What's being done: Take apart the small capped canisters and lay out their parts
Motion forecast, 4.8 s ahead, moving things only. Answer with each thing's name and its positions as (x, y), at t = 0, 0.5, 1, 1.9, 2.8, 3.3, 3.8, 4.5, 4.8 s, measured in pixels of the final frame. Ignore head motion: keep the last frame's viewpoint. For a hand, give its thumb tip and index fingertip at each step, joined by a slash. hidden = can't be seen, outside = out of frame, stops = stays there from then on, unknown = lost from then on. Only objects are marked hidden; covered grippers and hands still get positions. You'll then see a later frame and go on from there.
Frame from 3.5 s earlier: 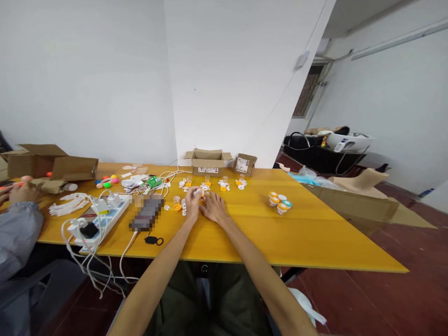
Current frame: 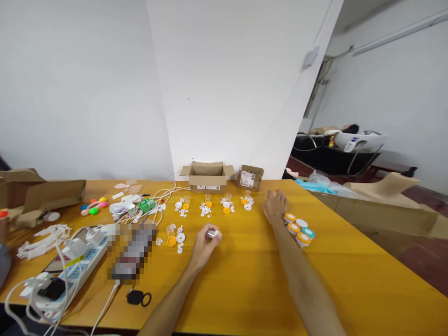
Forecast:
round white plastic cap: (214, 232) (213, 231) (215, 232) (215, 233) (217, 230) (220, 232) (222, 234) stops
right hand: (269, 197)/(265, 194) (258, 210)/(258, 205) (255, 215)/(257, 216) (260, 206)/(262, 206) (232, 239)/(226, 227) (222, 239)/(217, 232) (220, 238)/(220, 234) stops

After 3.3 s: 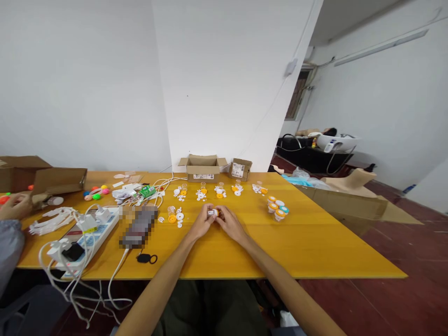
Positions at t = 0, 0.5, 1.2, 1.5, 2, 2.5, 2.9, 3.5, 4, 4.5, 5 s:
clear plastic canister body: (212, 214) (213, 214) (213, 215) (213, 215) (204, 207) stops
left hand: (217, 215)/(215, 208) (217, 217)/(217, 212) (215, 211)/(215, 213) (214, 208)/(213, 215) (208, 207)/(207, 204) (201, 212)/(204, 203) (205, 208)/(204, 201) (217, 214)/(218, 215) (216, 213)/(218, 214) (215, 214)/(219, 214) (211, 210)/(212, 209)

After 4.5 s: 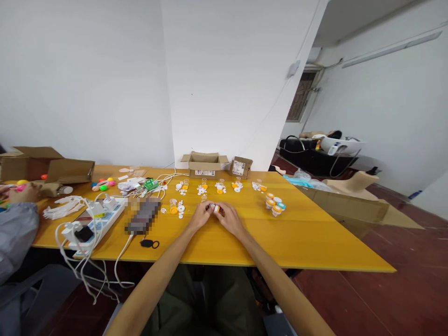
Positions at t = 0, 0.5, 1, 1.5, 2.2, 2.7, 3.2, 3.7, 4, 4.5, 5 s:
left hand: (215, 207)/(218, 208) (211, 203)/(212, 203) (213, 205)/(212, 203) (218, 209)/(216, 206) (220, 211)/(217, 208) (220, 211)/(217, 208) (220, 210)/(217, 208) (204, 204)/(207, 200) (201, 205)/(206, 201) (199, 207)/(203, 205) (213, 207)/(215, 205)
right hand: (215, 211)/(210, 208) (217, 210)/(216, 206) (222, 206)/(220, 203) (217, 204)/(217, 211) (218, 205)/(219, 213) (218, 205)/(218, 213) (218, 205)/(218, 213) (221, 202)/(221, 210) (220, 203)/(219, 209) (219, 206)/(218, 208) (217, 205)/(217, 206)

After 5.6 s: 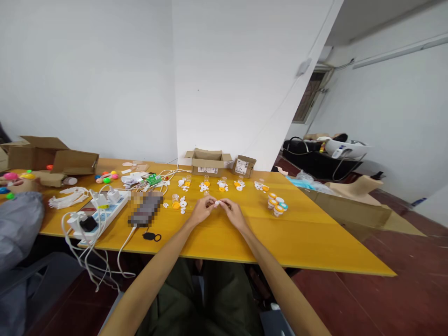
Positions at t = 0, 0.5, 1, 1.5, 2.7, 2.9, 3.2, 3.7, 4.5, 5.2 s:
round white plastic cap: hidden hidden hidden hidden (226, 200) (226, 200) (225, 201) (222, 203) (217, 205) (216, 205)
left hand: (218, 205)/(218, 205) (219, 207)/(219, 205) (219, 206)/(220, 205) (220, 207)/(220, 205) (202, 202)/(207, 198) (203, 202)/(208, 201) (205, 204)/(209, 205) (212, 207)/(215, 203) (217, 209)/(218, 206) (217, 209)/(218, 205)
right hand: (219, 202)/(216, 206) (219, 202)/(221, 210) (219, 203)/(220, 210) (220, 202)/(220, 210) (215, 209)/(209, 208) (216, 209)/(208, 206) (225, 203)/(218, 197) (219, 206)/(218, 204) stops

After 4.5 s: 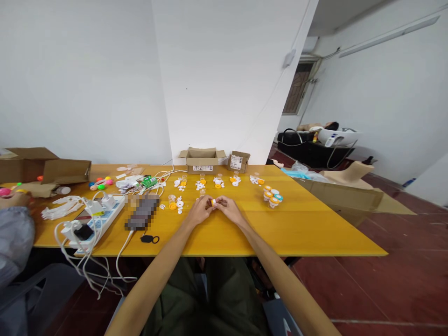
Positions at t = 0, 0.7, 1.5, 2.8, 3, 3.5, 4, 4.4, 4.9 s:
right hand: (212, 204)/(214, 204) (211, 206)/(214, 202) (211, 206)/(211, 201) (218, 199)/(216, 195) (219, 203)/(216, 202) (215, 203)/(210, 204) stops

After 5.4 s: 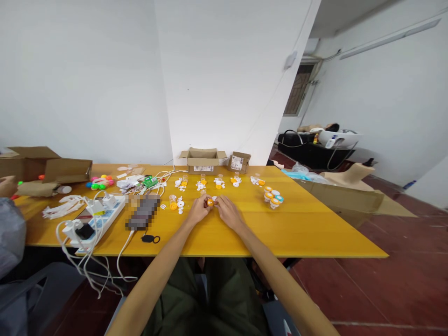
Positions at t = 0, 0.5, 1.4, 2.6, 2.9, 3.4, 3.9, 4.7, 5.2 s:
orange plastic ring: (210, 203) (212, 204) (212, 204) (212, 202) (212, 202) (213, 202) (221, 200) (224, 200) hidden

